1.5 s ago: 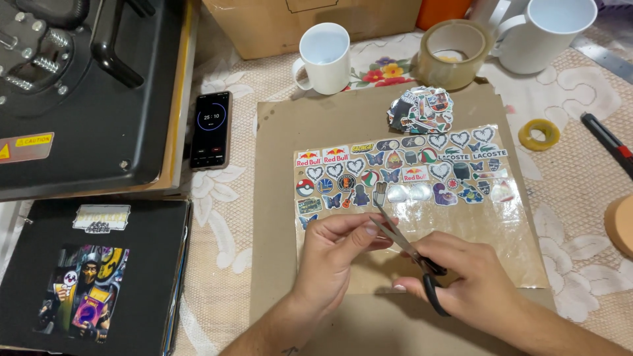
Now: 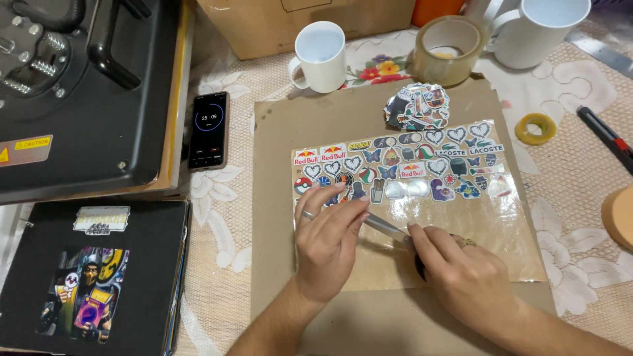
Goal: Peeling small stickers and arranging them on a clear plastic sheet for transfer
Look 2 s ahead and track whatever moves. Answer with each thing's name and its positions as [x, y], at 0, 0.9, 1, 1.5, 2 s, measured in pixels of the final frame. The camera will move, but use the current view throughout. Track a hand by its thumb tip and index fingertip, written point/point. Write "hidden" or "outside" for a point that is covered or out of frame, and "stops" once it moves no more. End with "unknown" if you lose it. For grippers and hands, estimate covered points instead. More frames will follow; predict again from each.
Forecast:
black-handled scissors: [405, 239] [563, 205] [563, 205] hidden hidden
left hand: [361, 211]/[364, 203] [310, 200]/[298, 175] [313, 201]/[301, 174] stops
right hand: [431, 251]/[413, 227] [578, 219]/[592, 179] [525, 169]/[510, 145] [428, 120]/[422, 97] [462, 93]/[451, 69]

